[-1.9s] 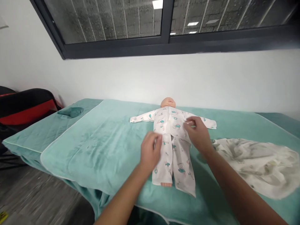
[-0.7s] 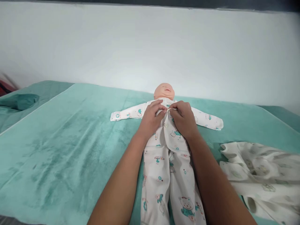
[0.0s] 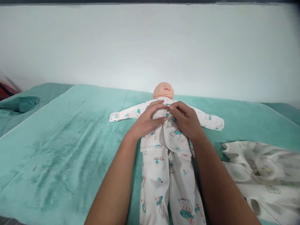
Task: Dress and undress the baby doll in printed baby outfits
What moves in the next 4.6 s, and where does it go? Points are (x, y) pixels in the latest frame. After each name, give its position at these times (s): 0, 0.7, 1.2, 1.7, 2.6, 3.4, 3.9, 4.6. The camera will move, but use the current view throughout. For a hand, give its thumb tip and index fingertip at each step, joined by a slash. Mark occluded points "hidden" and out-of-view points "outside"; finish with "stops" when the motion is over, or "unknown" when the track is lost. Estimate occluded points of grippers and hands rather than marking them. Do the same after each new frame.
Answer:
baby doll: (165, 127) (165, 127) (165, 127) (165, 127) (161, 122) (173, 124) (169, 125) (166, 121)
white baby shirt with teal print: (168, 129) (171, 130) (180, 134) (194, 127) (178, 111) (145, 126) (140, 125) (139, 123)
left hand: (166, 119)/(170, 109) (167, 122)/(160, 125) (147, 113)/(148, 108) (130, 110)/(135, 103) (134, 108)/(137, 110) (130, 114)/(130, 100) (129, 102)/(126, 103) (125, 107)/(120, 98)
right hand: (170, 109)/(170, 114) (172, 115)/(170, 118) (174, 112)/(178, 109) (202, 118)/(198, 111) (142, 113)/(143, 112) (160, 102)/(158, 100) (153, 101)/(151, 98) (197, 114)/(193, 108)

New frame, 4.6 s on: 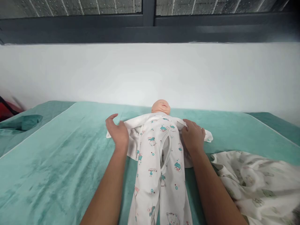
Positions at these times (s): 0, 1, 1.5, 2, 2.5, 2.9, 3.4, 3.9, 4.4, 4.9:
baby doll: (160, 134) (154, 133) (155, 140) (154, 137) stops
white baby shirt with teal print: (135, 137) (181, 142) stops
white baby pants with teal print: (159, 175) (159, 175) (159, 175) (155, 185) (157, 199) (157, 205) (156, 223) outside outside hidden
left hand: (121, 123)/(117, 116) (171, 119)/(172, 117) (173, 124)/(172, 120) (150, 127)/(145, 124) (146, 149)/(141, 151) (146, 166)/(140, 165) (148, 204)/(138, 195) outside/(139, 216) outside/(146, 219) unknown
right hand: (186, 128)/(183, 121) (197, 125)/(200, 120) (208, 123)/(207, 117) (157, 128)/(162, 127) (171, 142)/(180, 156) (168, 173)/(177, 177) (168, 222)/(175, 211) outside/(174, 221) outside unknown

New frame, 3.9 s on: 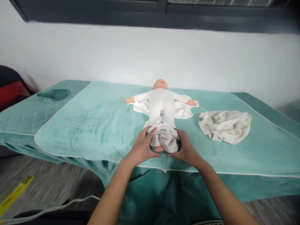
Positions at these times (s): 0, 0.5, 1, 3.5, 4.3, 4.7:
baby doll: (161, 103) (161, 103) (161, 103) (129, 93) (119, 95) (119, 95)
white baby shirt with teal print: (181, 109) (181, 109) (181, 109) (181, 109) (162, 113) (154, 123)
white baby pants with teal print: (164, 137) (168, 141) (170, 190) (136, 128) (141, 130) (146, 144)
left hand: (160, 156)/(157, 128) (161, 143)/(160, 131) (150, 189)/(156, 177) (123, 93)/(123, 95) (136, 119)/(141, 107) (139, 127)/(145, 124)
right hand: (167, 155)/(174, 130) (173, 144)/(174, 141) (190, 186)/(181, 171) (130, 77)/(136, 84) (153, 110)/(154, 111) (160, 135)/(160, 128)

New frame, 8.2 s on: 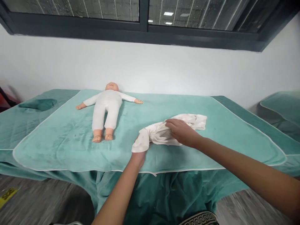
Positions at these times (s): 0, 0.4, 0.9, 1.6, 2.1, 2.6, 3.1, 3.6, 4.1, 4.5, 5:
baby doll: (108, 103) (108, 103) (108, 103) (108, 103) (108, 103) (108, 103) (108, 103) (108, 103) (108, 103) (108, 104) (107, 94)
cream baby shirt with pale print: (157, 134) (151, 131) (141, 130) (139, 138) (150, 119) (156, 114) (151, 114) (152, 115) (150, 115) (136, 115) (136, 115)
cream baby pants with pale print: (192, 122) (187, 118) (212, 124) (214, 128) stops
left hand: (147, 135)/(148, 130) (132, 127)/(137, 126) (115, 145)/(106, 132) (135, 119)/(142, 116) (119, 100)/(122, 97) (136, 98)/(134, 98) (140, 102)/(142, 100) (144, 107)/(142, 103) (140, 109)/(142, 106) (105, 114)/(97, 108) (102, 100)/(96, 93)
right hand: (172, 132)/(164, 128) (188, 126)/(177, 119) (210, 132)/(202, 125) (144, 116)/(139, 113) (168, 103)/(168, 105) (173, 98)/(173, 100) (155, 107)/(150, 103) (156, 104)/(157, 99) (155, 105)/(153, 102) (112, 92)/(117, 94) (108, 79)/(110, 83)

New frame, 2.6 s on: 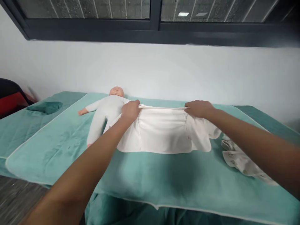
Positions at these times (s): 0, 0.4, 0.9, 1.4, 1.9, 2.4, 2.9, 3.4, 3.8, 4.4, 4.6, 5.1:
baby doll: (109, 111) (109, 111) (109, 111) (109, 111) (110, 112) (108, 103) (160, 117) (164, 124) (162, 126) (159, 122) (159, 122) (163, 124)
cream baby shirt with pale print: (164, 129) (157, 127) (159, 127) (156, 128) (139, 128) (139, 128) (139, 128) (139, 128) (136, 128) (141, 129) (141, 130) (141, 127)
left hand: (141, 107)/(139, 106) (146, 111)/(149, 109) (151, 117)/(149, 111) (146, 120)/(148, 116) (105, 125)/(97, 116) (98, 112)/(94, 102) (160, 129)/(147, 116) (149, 123)/(151, 122) (143, 122)/(146, 122) (133, 117)/(135, 116) (130, 116)/(132, 115) (137, 115)/(139, 116)
right hand: (187, 110)/(187, 111) (164, 117)/(158, 112) (165, 114)/(167, 108) (164, 115)/(161, 110) (116, 97)/(122, 100) (111, 84)/(114, 88) (156, 93)/(155, 95) (146, 107)/(146, 103) (136, 115)/(137, 113) (137, 113)/(140, 114) (139, 113)/(142, 114) (139, 115)/(144, 115)

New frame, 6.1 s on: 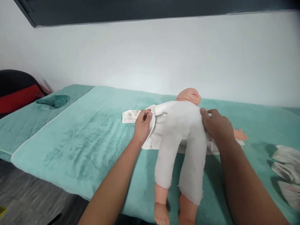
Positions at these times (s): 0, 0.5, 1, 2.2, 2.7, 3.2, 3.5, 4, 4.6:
baby doll: (184, 124) (179, 123) (169, 126) (166, 120) (158, 116) (165, 119) (167, 127) (167, 127) (166, 118)
cream baby shirt with pale print: (155, 130) (165, 128) (175, 131) (204, 137) (211, 126) (223, 125) (202, 124) (174, 124) (169, 112)
left hand: (150, 114)/(152, 114) (159, 108)/(160, 111) (176, 106)/(174, 110) (196, 113)/(199, 113) (181, 112)/(188, 106) (204, 109)/(207, 107) (173, 98)/(176, 99) (151, 120)/(150, 118) (156, 112)/(152, 107)
right hand: (201, 109)/(205, 112) (194, 112)/(204, 108) (184, 117)/(192, 107) (226, 124)/(225, 126) (236, 112)/(232, 111) (205, 112)/(201, 106) (191, 127)/(185, 117) (183, 119)/(184, 122) (171, 125)/(175, 113)

